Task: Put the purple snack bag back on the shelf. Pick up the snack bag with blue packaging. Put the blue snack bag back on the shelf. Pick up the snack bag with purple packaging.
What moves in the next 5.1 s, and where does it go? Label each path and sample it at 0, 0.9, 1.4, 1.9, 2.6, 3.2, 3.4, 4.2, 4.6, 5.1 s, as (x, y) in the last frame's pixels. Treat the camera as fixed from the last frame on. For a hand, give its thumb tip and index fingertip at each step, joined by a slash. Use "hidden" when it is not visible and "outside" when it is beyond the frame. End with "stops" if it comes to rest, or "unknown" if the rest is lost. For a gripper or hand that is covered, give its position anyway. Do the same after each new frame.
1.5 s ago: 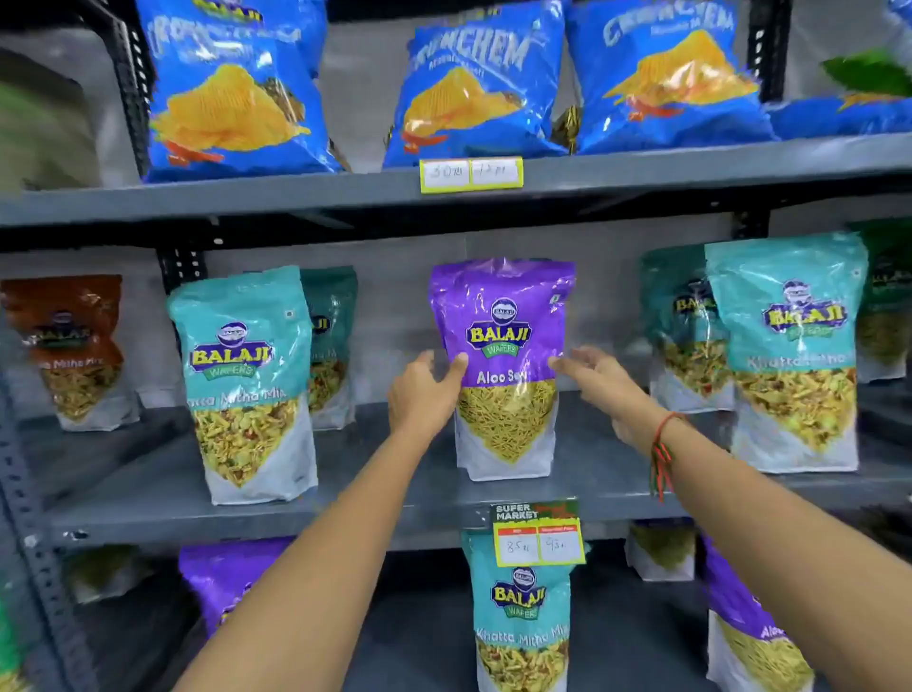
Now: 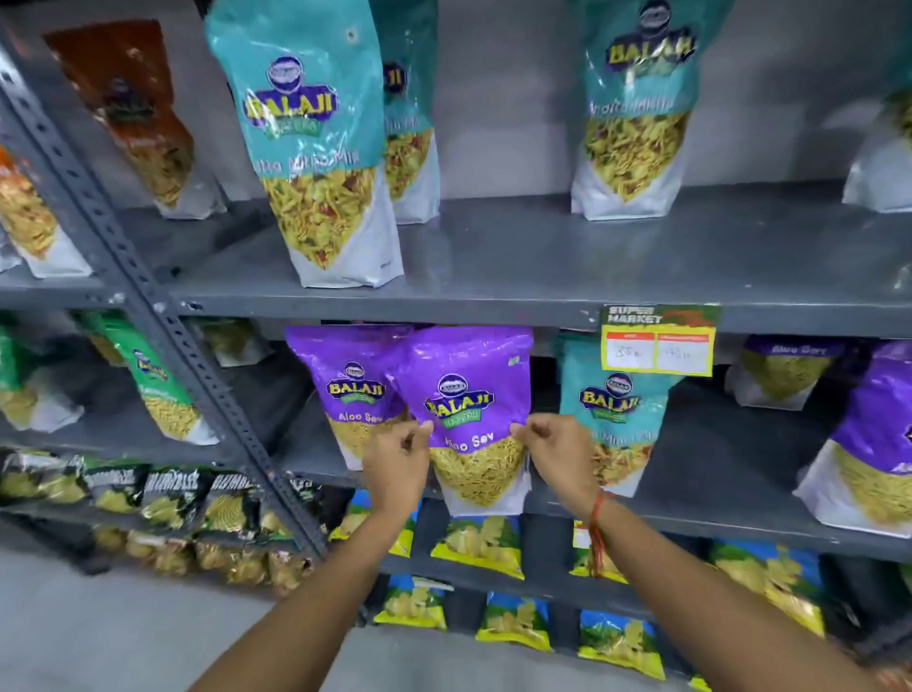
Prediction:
teal Balaji Khatta Mitha Mix snack bag: (616, 418) (616, 418) (611, 416) (635, 519) (639, 110) (606, 140) (610, 142) (668, 132) stops
left hand: (426, 417)/(424, 448) (513, 396)/(507, 387) (569, 407)/(566, 431) (576, 499)/(565, 530) (553, 67)/(569, 92) (580, 254)/(547, 216) (580, 269)/(551, 232) (600, 254)/(555, 203) (445, 389)/(425, 370) (471, 474)/(450, 443)
right hand: (511, 425)/(536, 453) (576, 418)/(577, 414) (659, 419)/(647, 431) (700, 513)/(691, 529) (742, 72)/(775, 119) (625, 238)/(648, 181) (620, 265)/(640, 206) (662, 229)/(742, 160) (519, 390)/(525, 361) (501, 476)/(508, 453)

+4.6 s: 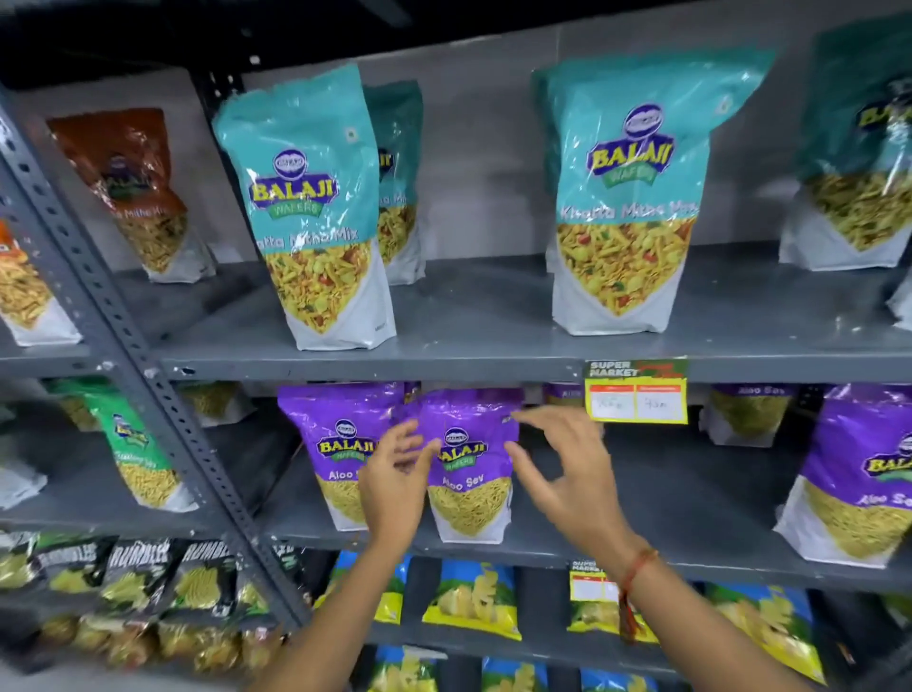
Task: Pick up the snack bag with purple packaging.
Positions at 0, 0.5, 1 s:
purple Balaji Aloo Sev snack bag: (467, 465) (466, 466) (571, 467)
left hand: (440, 445)/(419, 427) (465, 529)/(442, 498) (559, 522)/(535, 491)
right hand: (513, 444)/(517, 416) (494, 529)/(500, 504) (588, 532)/(594, 499)

